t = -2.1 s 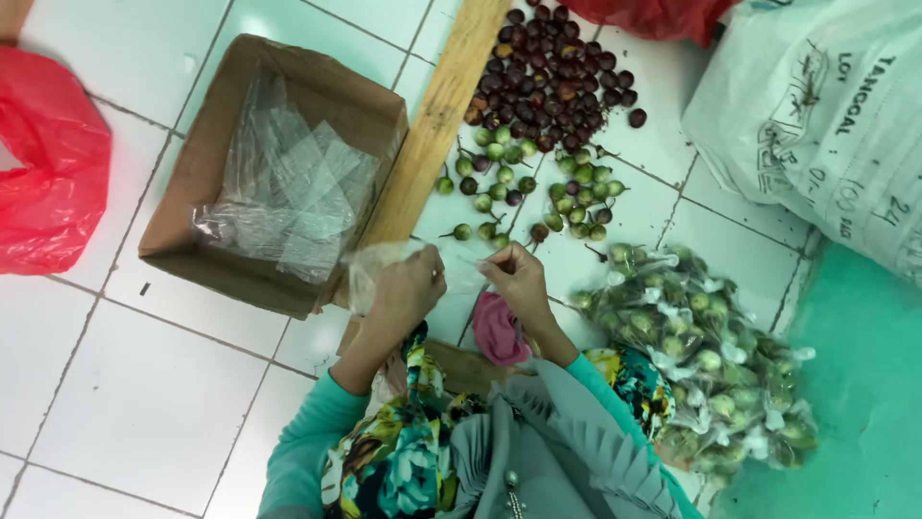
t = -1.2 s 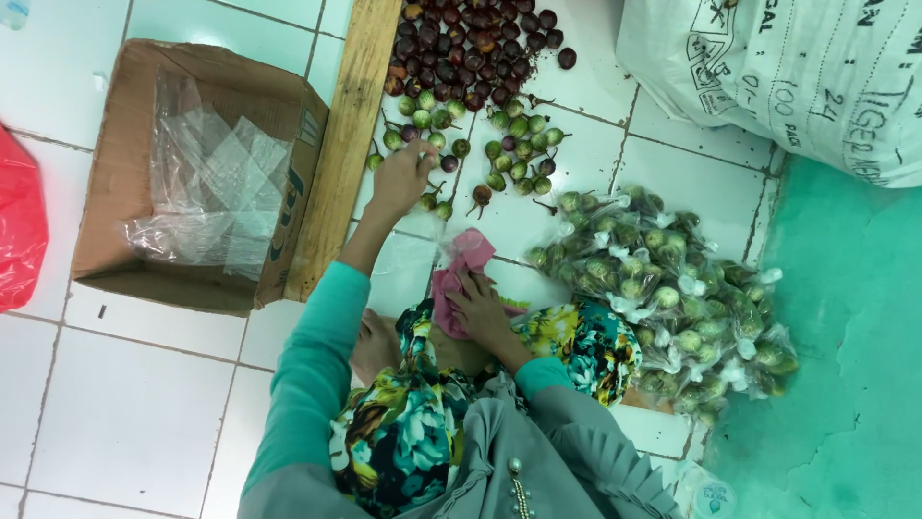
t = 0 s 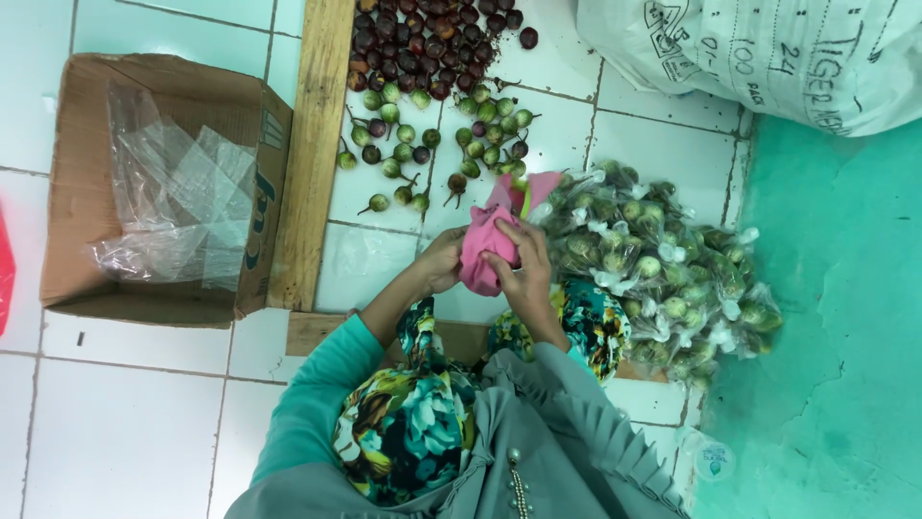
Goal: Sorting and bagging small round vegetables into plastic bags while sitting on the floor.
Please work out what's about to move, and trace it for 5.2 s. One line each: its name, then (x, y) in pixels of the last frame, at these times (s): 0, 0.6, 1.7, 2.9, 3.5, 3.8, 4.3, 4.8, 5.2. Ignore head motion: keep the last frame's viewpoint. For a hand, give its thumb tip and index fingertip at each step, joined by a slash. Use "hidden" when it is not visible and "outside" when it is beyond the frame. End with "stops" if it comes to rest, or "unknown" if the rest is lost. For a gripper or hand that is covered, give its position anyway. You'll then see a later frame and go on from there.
small clear plastic bag: (372, 257) (372, 257) (372, 257) (372, 257) (432, 275) (427, 280) (425, 273) (360, 285) (390, 262)
pink cloth: (494, 238) (518, 276) (505, 250) (502, 267) (521, 251) (521, 251) (521, 251) (521, 251) (477, 267)
small round green eggplant: hidden (493, 284) (465, 281) (470, 249) (433, 263) (429, 269) (420, 272) (402, 276) (387, 279)
left hand: (485, 236)/(490, 236) (498, 272)/(495, 254) (467, 285)/(449, 255) (437, 252)/(444, 260) (429, 268)/(421, 273) (424, 284)/(421, 285) (413, 291)/(408, 294) (362, 278)/(348, 282) (362, 187)/(367, 177)
right hand: (485, 254)/(501, 225) (507, 273)/(513, 265) (480, 278)/(475, 273) (487, 241)/(486, 262) (444, 256)/(435, 247) (429, 265)/(423, 249) (438, 260)/(425, 256) (468, 267)/(461, 251) (492, 264)/(472, 241)

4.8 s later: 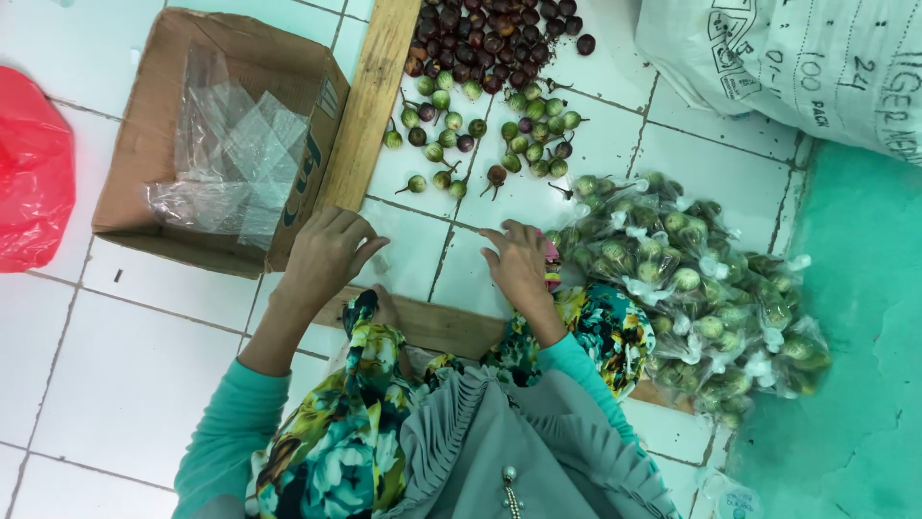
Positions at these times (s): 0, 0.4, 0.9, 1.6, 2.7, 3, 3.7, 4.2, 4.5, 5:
small clear plastic bag: (380, 259) (412, 246) (412, 246) (412, 246) (412, 246) (412, 246) (412, 246) (412, 246) (398, 252) (464, 254)
pink cloth: (550, 259) (499, 267) (526, 254) (522, 260) (548, 281) (555, 281) (530, 280) stops
small round green eggplant: (416, 183) (416, 183) (426, 186) hidden (499, 254) (498, 283) (502, 240) (514, 233) (486, 250) (451, 230)
left hand: (383, 237)/(368, 238) (397, 157)/(403, 148) (430, 199)/(426, 178) (517, 245)/(514, 262) (509, 256)/(499, 242) (511, 291)/(498, 273) (487, 240)/(492, 230) (478, 245)/(484, 241) (473, 257)/(469, 252) (456, 262)/(453, 256)
right hand: (488, 251)/(483, 235) (513, 259)/(497, 232) (537, 248)/(538, 212) (513, 275)/(519, 244) (511, 257)/(523, 251) (549, 234)/(558, 241) (518, 245)/(516, 239) (528, 239)/(533, 237) (499, 246)/(506, 249) (484, 253)/(476, 244)

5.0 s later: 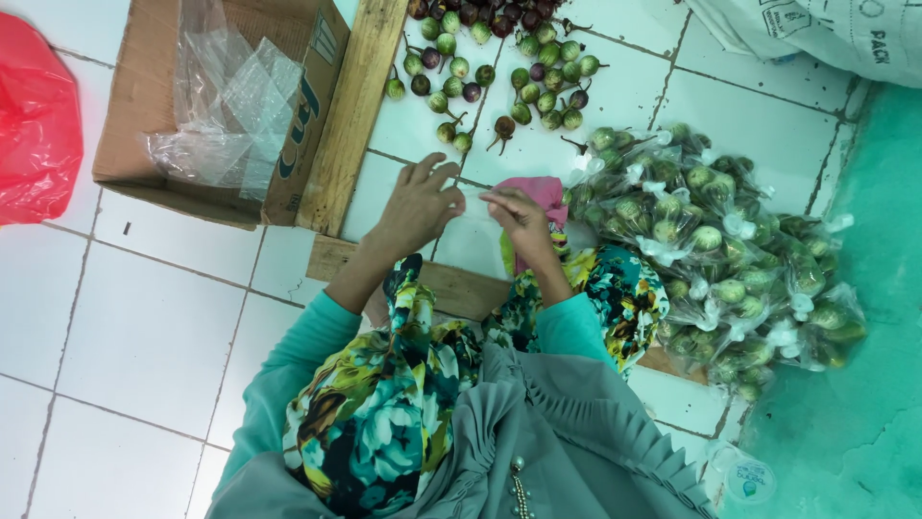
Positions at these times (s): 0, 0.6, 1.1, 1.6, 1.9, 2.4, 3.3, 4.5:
small clear plastic bag: (470, 205) (424, 104) (424, 104) (424, 104) (424, 104) (424, 104) (424, 104) (413, 140)
pink cloth: (536, 206) (505, 203) (507, 196) (528, 172) (522, 183) (505, 186) (540, 183) (529, 181)
small round green eggplant: (459, 180) (412, 151) stops
small brownish-green eggplant: (504, 127) (504, 127) (508, 120) (508, 146) (497, 178) (490, 180) (478, 184) (512, 168)
left hand: (460, 213)/(457, 206) (400, 110)/(393, 82) (511, 130)/(499, 110) (515, 162)/(512, 132) (524, 187)/(516, 164) (507, 201)/(490, 126) (474, 172)/(487, 149) (429, 85)/(426, 78)
right hand: (490, 202)/(482, 193) (502, 221)/(501, 191) (499, 216)/(501, 208) (559, 171)/(565, 161) (530, 182)/(535, 171) (502, 191)/(508, 174) (540, 175)/(556, 165) (531, 166)/(527, 168)

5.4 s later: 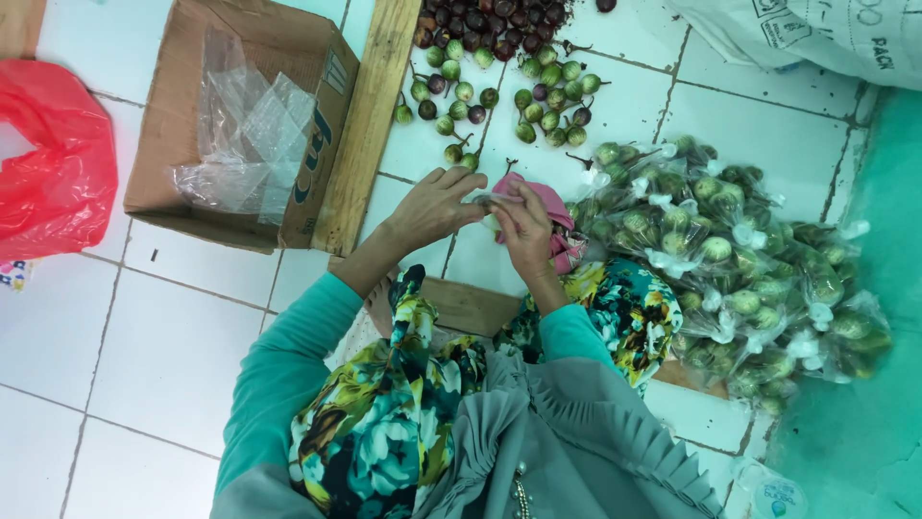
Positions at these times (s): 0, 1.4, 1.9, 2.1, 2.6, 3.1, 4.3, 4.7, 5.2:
small clear plastic bag: (487, 213) (392, 154) stops
pink cloth: (545, 213) (505, 190) (522, 190) (531, 162) (538, 196) (509, 208) (510, 210) (517, 204) (494, 213)
small round purple eggplant: (477, 114) hidden (488, 114) (499, 161) (513, 199) hidden (490, 222) (484, 215) (491, 212)
left hand: (484, 216)/(478, 210) (466, 119)/(469, 99) (486, 131)/(482, 108) (496, 180)/(492, 158) (522, 216)/(510, 204) (499, 199)/(491, 198) (493, 206)/(492, 220) (481, 204)/(485, 220) (438, 169)/(440, 161)
right hand: (495, 204)/(495, 194) (521, 216)/(511, 191) (526, 197)/(523, 176) (536, 178)/(533, 155) (541, 183)/(537, 174) (496, 210)/(493, 191) (498, 201)/(501, 200) (530, 191)/(545, 173) (500, 205)/(496, 206)

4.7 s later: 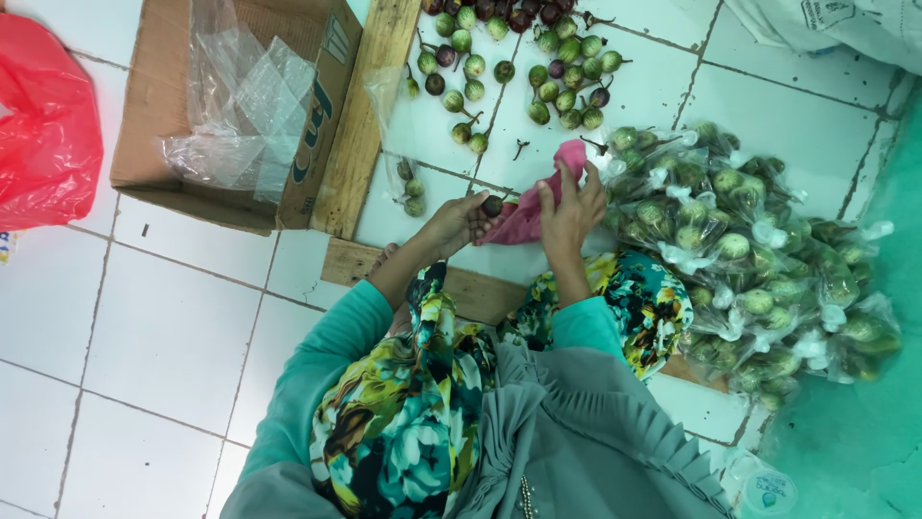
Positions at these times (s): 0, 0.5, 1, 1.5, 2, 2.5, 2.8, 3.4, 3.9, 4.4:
small clear plastic bag: (398, 144) (398, 144) (409, 170) (472, 190) (442, 182) (442, 174) (472, 177) (504, 183) (503, 187) (488, 175)
pink cloth: (536, 205) (512, 219) stops
small round purple eggplant: (493, 206) (502, 204) (514, 199) (517, 166) (445, 160) (437, 174) (464, 195) (477, 220) (475, 220) hidden
left hand: (489, 193)/(492, 209) (444, 153)/(446, 144) (424, 123)/(417, 122) (466, 186)/(461, 183) (430, 170)/(424, 164) (443, 213)/(433, 146) (483, 232)/(485, 182) (496, 260)/(507, 215) (494, 246)/(499, 172) (481, 195)/(495, 181)
right hand: (543, 180)/(560, 162) (510, 195)/(506, 196) (525, 191)/(523, 193) (530, 167)/(537, 163) (438, 147)/(437, 151) (444, 174)/(447, 182) (471, 176)/(472, 180) (524, 150)/(532, 154) (516, 140)/(523, 142) (506, 177)/(510, 176)

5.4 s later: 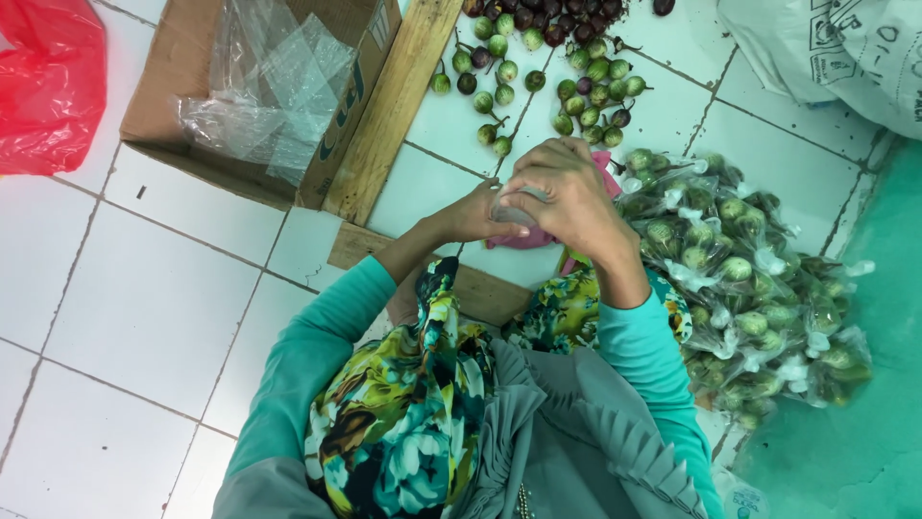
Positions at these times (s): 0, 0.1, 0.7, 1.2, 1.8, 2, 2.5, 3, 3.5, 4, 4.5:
small clear plastic bag: (513, 211) (524, 215) (532, 216) (528, 225) (528, 217) (528, 208) (525, 198) (529, 212) (537, 222) (539, 222) (522, 212)
left hand: (522, 233)/(527, 217) (528, 236)/(527, 241) (530, 248)/(518, 264) (524, 251)/(500, 268) (521, 243)/(503, 261) (525, 236)/(513, 253) (520, 219)/(511, 243) (524, 218)/(516, 245) (533, 225)/(534, 246) (538, 229)/(515, 247) (516, 219)/(505, 242)
right hand: (502, 201)/(509, 198) (515, 192)/(523, 188) (560, 209)/(570, 199) (587, 192)/(590, 172) (591, 166)/(594, 140) (541, 216)/(557, 162) (530, 228)/(543, 184) (546, 212)/(552, 197) (590, 187)/(586, 180) (549, 210)/(549, 205) (579, 208)/(578, 180)

